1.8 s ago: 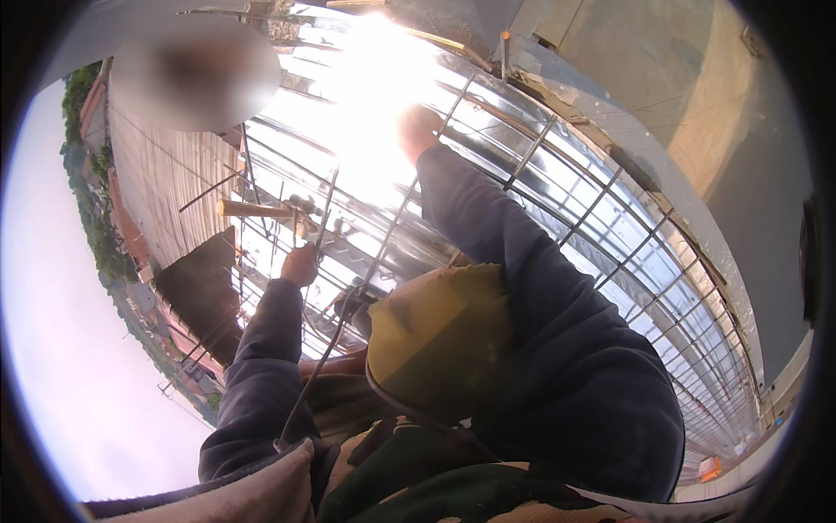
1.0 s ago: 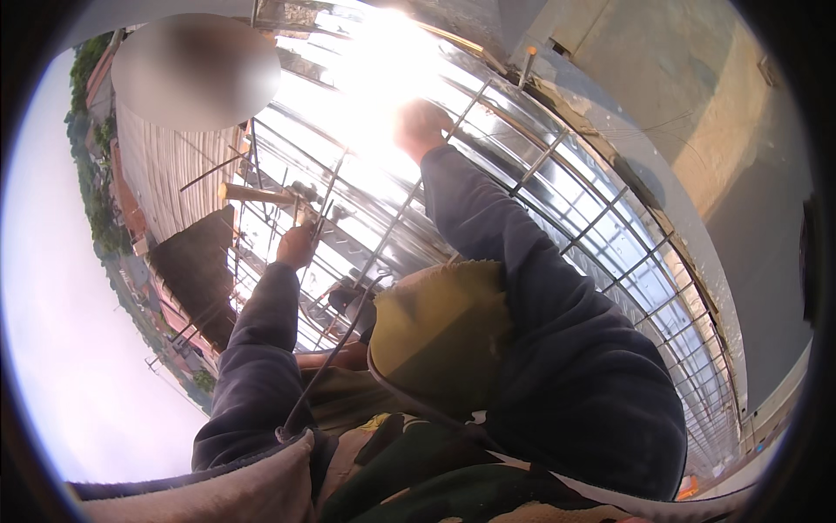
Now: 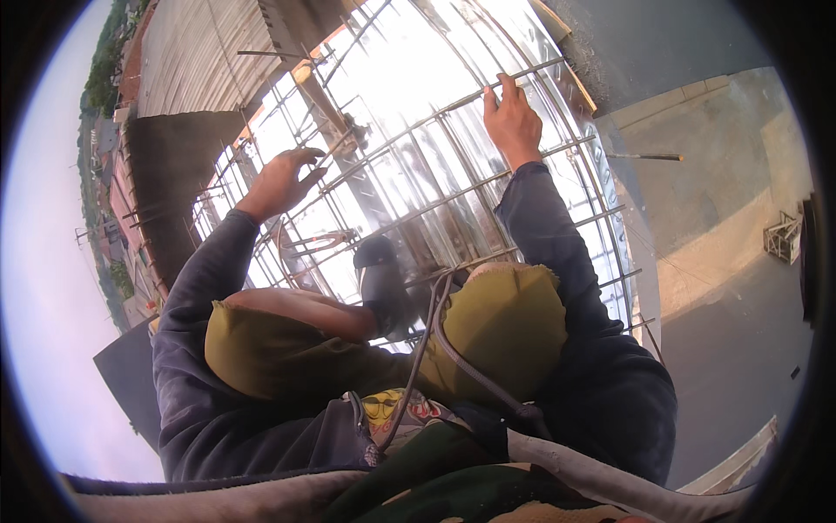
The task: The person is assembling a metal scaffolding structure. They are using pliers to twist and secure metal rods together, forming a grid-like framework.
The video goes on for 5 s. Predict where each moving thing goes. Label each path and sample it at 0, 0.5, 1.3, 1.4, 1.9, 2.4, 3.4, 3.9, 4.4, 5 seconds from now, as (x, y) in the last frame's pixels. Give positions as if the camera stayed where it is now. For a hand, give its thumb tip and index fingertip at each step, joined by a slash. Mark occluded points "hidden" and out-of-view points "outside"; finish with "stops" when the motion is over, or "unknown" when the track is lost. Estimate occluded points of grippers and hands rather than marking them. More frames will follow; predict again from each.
short thin tie wire: hidden hidden hidden hidden hidden hidden (477, 148) (489, 152) (528, 108) (516, 97)
left hand: (321, 172)/(319, 156) (379, 158)/(372, 154) (386, 157)/(382, 151) (386, 159)/(382, 148) (376, 169)/(363, 147) (374, 173)/(371, 162) (381, 159)/(367, 143) (429, 123)/(426, 111) (472, 88)/(474, 79) (479, 86)/(481, 76)
right hand: (487, 91)/(502, 77) (493, 93)/(507, 78) (563, 20)/outside outside (491, 113)/(515, 108) (457, 164)/(458, 153) (475, 142)/(480, 142) (492, 146)/(496, 145) (537, 106)/(532, 103) (521, 101)/(517, 96)

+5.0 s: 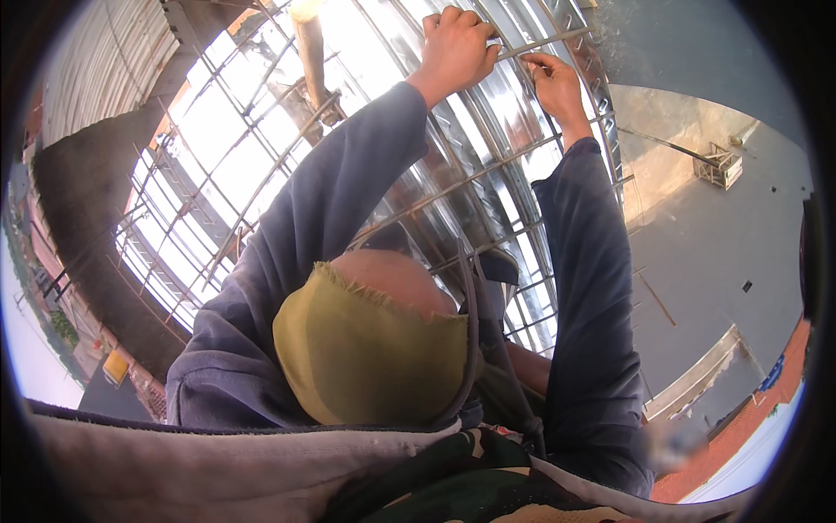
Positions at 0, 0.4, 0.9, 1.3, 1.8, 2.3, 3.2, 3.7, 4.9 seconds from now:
left hand: (493, 46)/(493, 34) (496, 46)/(494, 35) (489, 45)/(489, 36) (491, 45)/(491, 34) (498, 46)/(495, 37) (509, 51)/(502, 48) (513, 52)/(514, 21) (514, 51)/(507, 17) (518, 57)/(511, 36)
right hand: (528, 64)/(521, 57) (523, 57)/(517, 50) (531, 56)/(523, 50) (534, 51)/(527, 45) (520, 51)/(520, 47) (522, 54)/(532, 50) (533, 66)/(531, 65) (524, 45)/(526, 43) (535, 57)/(540, 53)

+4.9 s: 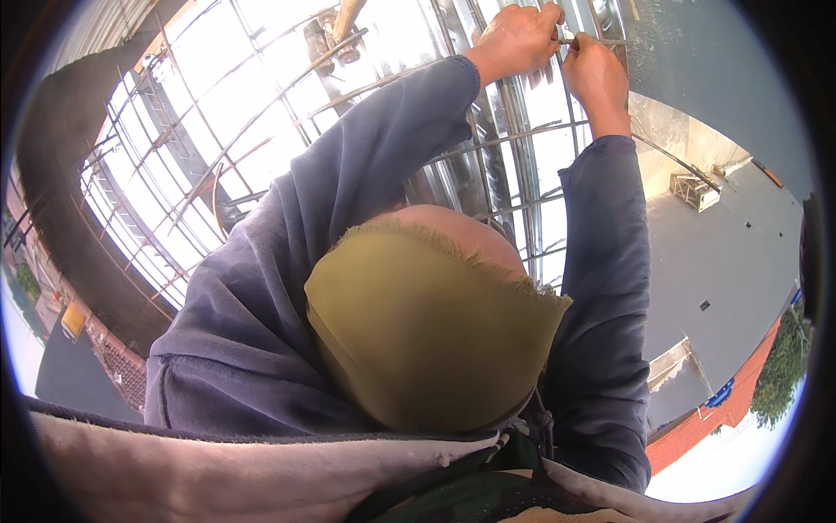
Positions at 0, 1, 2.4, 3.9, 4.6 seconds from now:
pliers with black and orange handles: hidden (298, 196) (619, 74) (613, 69) (604, 67)
left hand: (558, 44)/(557, 24) (287, 209)/(274, 187) (497, 61)/(521, 46) (512, 59)/(525, 48) (506, 61)/(527, 49)
right hand: (573, 49)/(578, 48) (437, 110)/(435, 102) (640, 111)/(644, 105) (650, 111)/(651, 93) (641, 93)/(638, 78)

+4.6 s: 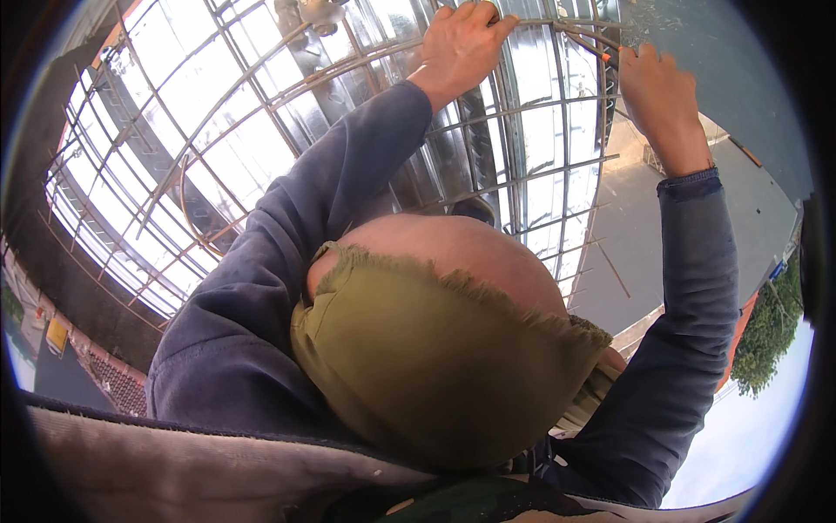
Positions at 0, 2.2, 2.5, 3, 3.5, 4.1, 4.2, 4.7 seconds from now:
pliers with black and orange handles: (598, 46) hidden (585, 56) (588, 62) (589, 65) (608, 69) (609, 70) (602, 80)
left hand: (494, 34)/(517, 23) (368, 80)/(385, 46) (229, 157)/(219, 109) (347, 89)/(325, 49) (344, 70)/(344, 54) (364, 61)/(345, 49) (366, 60)/(349, 51) (370, 62)/(353, 44)

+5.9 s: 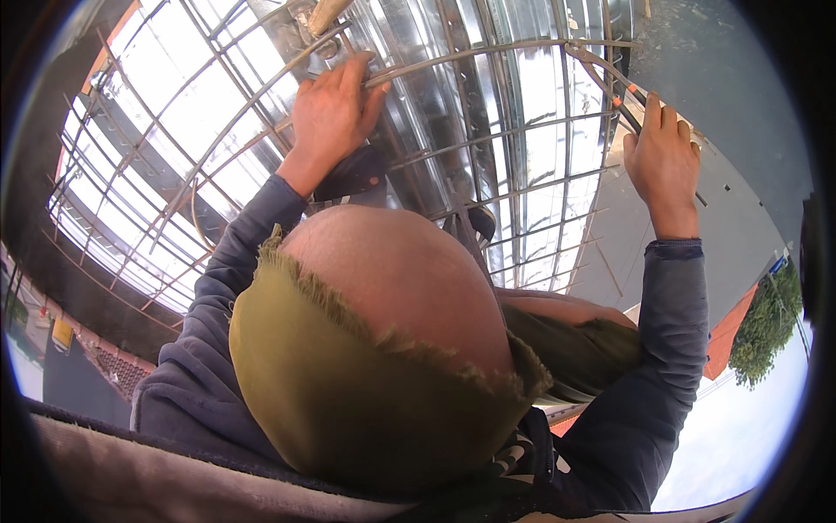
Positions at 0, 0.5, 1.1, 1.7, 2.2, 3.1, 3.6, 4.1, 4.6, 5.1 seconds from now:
pliers with black and orange handles: (617, 86) (619, 85) (586, 104) (597, 104) (597, 145) (612, 135) (598, 107) (603, 112) (594, 106) (561, 131)
left hand: (385, 86)/(371, 56) (390, 83)/(374, 62) (392, 85)/(377, 60) (438, 94)/(440, 54) (592, 121)/(606, 122) (588, 112)/(605, 113) (602, 122)/(610, 119) (611, 122)/(619, 117) (598, 129)/(611, 122) (556, 136)/(547, 154)
right hand: (635, 133)/(652, 101) (646, 121)/(652, 112) (574, 130)/(584, 143) (604, 125)/(595, 147) (602, 179)/(596, 183) (614, 169)/(654, 139) (594, 138)/(597, 154) (605, 145)/(620, 139) (582, 143)/(597, 161) (563, 167)/(563, 154)

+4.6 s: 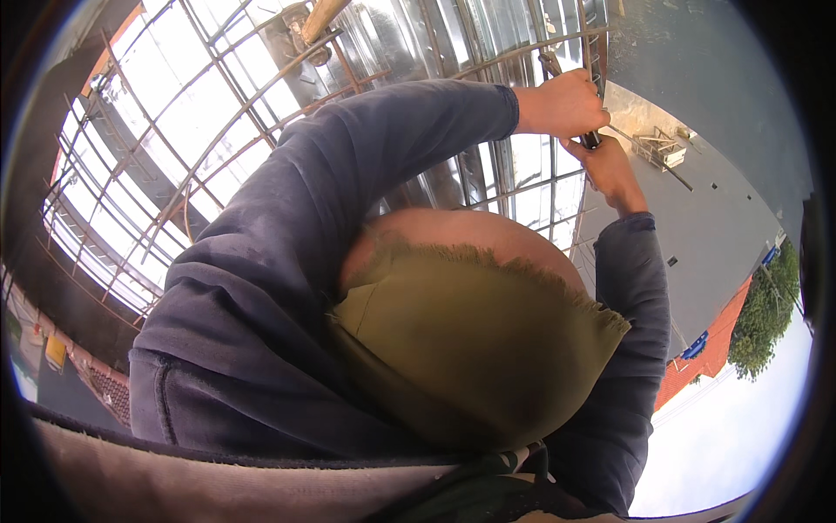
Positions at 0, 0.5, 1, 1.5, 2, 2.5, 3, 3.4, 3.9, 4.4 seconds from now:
pliers with black and orange handles: (575, 105) (545, 130) stops
short thin tie wire: hidden (519, 129) (483, 144) (423, 118) (370, 99) (359, 92) (361, 93) (359, 101) (357, 111) (349, 78)
left hand: (581, 127)/(593, 120) (539, 135)/(533, 154) (492, 149)/(493, 166) (334, 120)/(325, 88) (330, 102)/(327, 88) (336, 97)/(333, 83) (346, 100)/(350, 89) (347, 104)/(338, 73) (358, 94)/(340, 73) (330, 99)/(326, 69)
right hand: (566, 142)/(582, 159) (549, 165)/(548, 154) (494, 150)/(489, 125) (443, 139)/(430, 125) (378, 104)/(378, 101) (362, 93)/(357, 92) (376, 102)/(375, 104) (347, 93)/(346, 90) (361, 131)/(363, 129) (357, 81)/(363, 78)

